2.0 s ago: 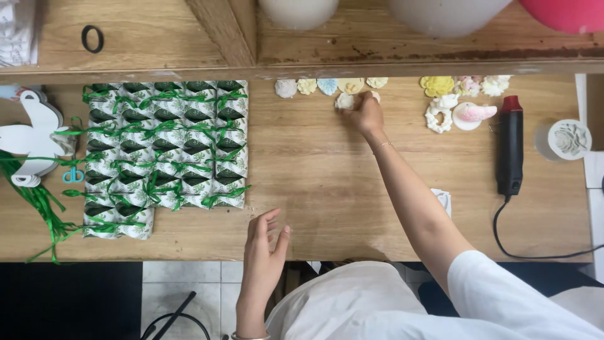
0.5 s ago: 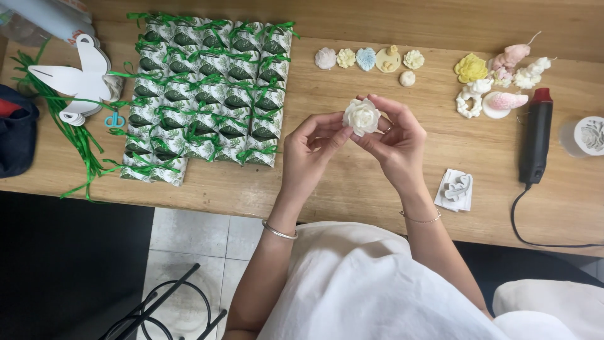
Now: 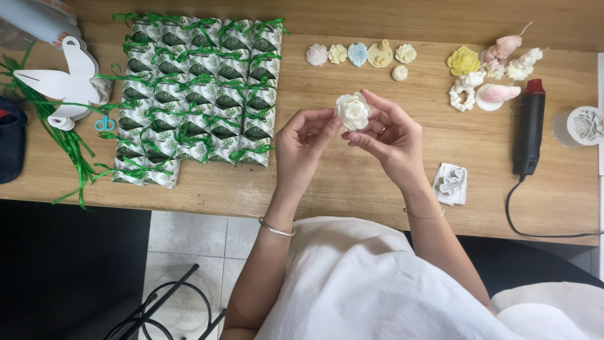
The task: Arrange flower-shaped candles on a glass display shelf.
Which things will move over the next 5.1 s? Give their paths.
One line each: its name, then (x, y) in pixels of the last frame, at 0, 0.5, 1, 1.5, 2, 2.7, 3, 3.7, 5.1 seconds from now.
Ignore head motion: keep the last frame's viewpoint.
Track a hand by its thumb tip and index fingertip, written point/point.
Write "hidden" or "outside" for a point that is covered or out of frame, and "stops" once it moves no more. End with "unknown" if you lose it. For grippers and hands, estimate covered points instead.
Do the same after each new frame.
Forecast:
white rose-shaped candle: (352, 111) (349, 115) (356, 109) (337, 112) (306, 146) (148, 329) outside outside outside
left hand: (337, 122)/(334, 114) (333, 124)/(329, 117) (356, 144)/(340, 110) (351, 141)/(323, 99) (326, 161)/(292, 133) (169, 330)/(135, 330) outside outside outside
right hand: (354, 135)/(363, 91) (352, 133)/(357, 99) (353, 127)/(364, 95) (346, 136)/(355, 104) (329, 166)/(327, 130) (200, 302)/(172, 282) outside outside outside

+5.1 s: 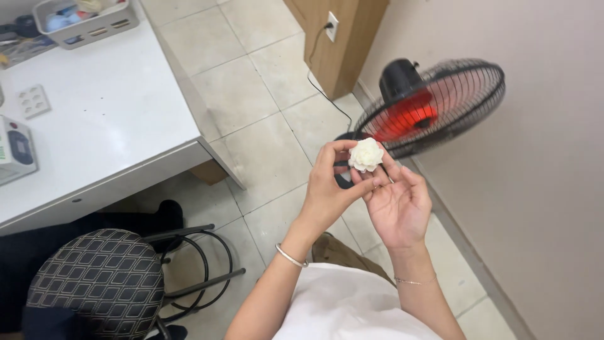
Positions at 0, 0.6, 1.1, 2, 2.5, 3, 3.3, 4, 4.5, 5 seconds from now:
white rose-shaped candle: (366, 155) (263, 8) outside outside outside outside outside outside outside outside
left hand: (375, 182)/(355, 144) (271, 20)/(252, 5) outside outside outside outside outside outside outside outside
right hand: (407, 167)/(375, 144) (290, 9)/(270, 9) outside outside outside outside outside outside outside outside

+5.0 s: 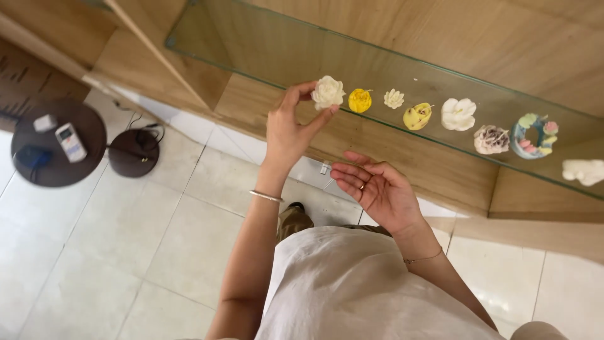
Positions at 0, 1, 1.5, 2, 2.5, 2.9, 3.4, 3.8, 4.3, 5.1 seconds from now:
white rose-shaped candle: (327, 93) (338, 69) (337, 67) (337, 66) (343, 66) (343, 66) hidden hidden hidden hidden
left hand: (335, 107)/(316, 84) (340, 86)/(330, 57) (340, 83)/(329, 57) (339, 82)/(329, 56) (339, 92)/(331, 56) (424, 165)/(436, 134) outside outside outside outside
right hand: (370, 166)/(347, 155) (356, 171)/(343, 155) (357, 168)/(344, 154) (357, 167)/(343, 153) (364, 178)/(352, 163) (432, 216)/(424, 193) outside outside outside outside

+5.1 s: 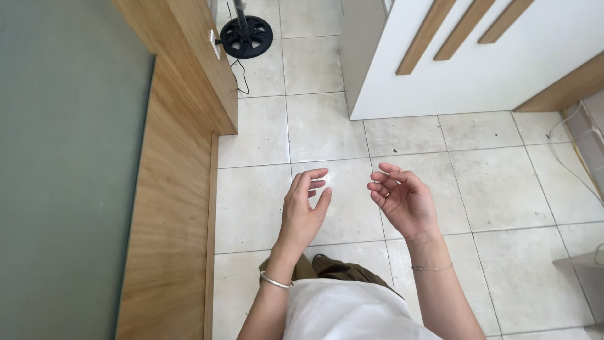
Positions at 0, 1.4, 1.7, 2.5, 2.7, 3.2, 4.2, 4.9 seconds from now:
left hand: (330, 189)/(325, 172) outside outside outside outside outside outside outside
right hand: (395, 173)/(383, 168) outside outside outside outside outside outside outside

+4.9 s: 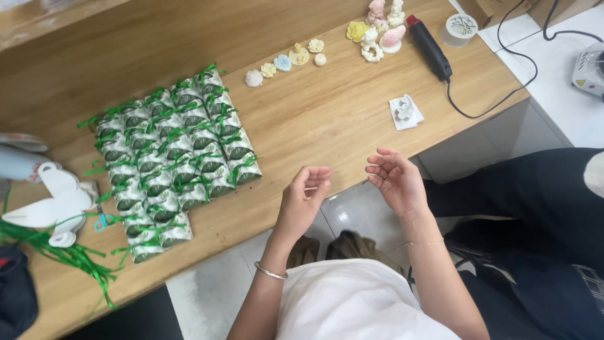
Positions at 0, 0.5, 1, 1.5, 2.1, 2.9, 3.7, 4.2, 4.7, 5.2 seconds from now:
small round cream candle: (320, 59) (320, 59) (320, 59) (315, 59) (329, 58) (318, 80) (312, 80) (312, 85) (309, 89) (319, 89)
left hand: (328, 183)/(327, 173) (310, 137)/(309, 131) (323, 136)/(318, 134) (334, 129)/(327, 126) (323, 69)/(319, 53) (324, 94)/(308, 71) (322, 94)/(302, 69) (316, 95)/(302, 79) (304, 94)/(301, 83) (310, 92)/(315, 89)
right hand: (389, 156)/(381, 151) (362, 91)/(358, 89) (322, 70)/(328, 51) (314, 66)/(316, 56) (337, 71)/(327, 38) (326, 83)/(326, 70) (320, 86)/(322, 78) (320, 85)/(324, 81) (319, 95)/(319, 78) (319, 87)/(324, 77)

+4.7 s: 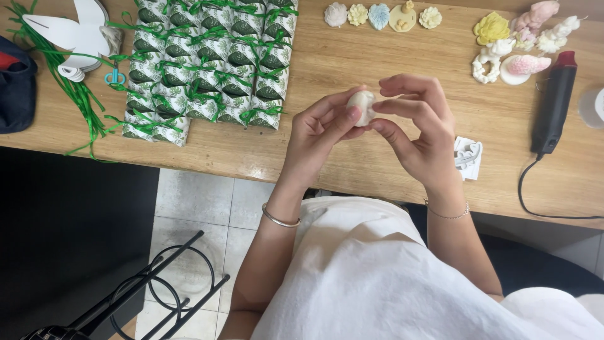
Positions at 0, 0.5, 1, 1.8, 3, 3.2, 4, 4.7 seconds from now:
small round cream candle: (361, 108) (372, 115) (373, 108) (372, 118) (374, 130) (371, 132) (377, 116) (371, 125)
left hand: (352, 110)/(362, 88) (360, 111)/(374, 104) (372, 131)/(365, 91) (362, 109)/(381, 91) (359, 113)/(387, 126) (355, 104)/(383, 140) (392, 134)/(377, 97) (352, 107)/(379, 105)
right hand: (367, 123)/(381, 104) (374, 115)/(388, 107) (389, 113)/(407, 105) (380, 114)/(392, 109) (380, 124)/(389, 119) (378, 125)/(384, 120) (386, 107)/(395, 108) (381, 115)/(386, 116)

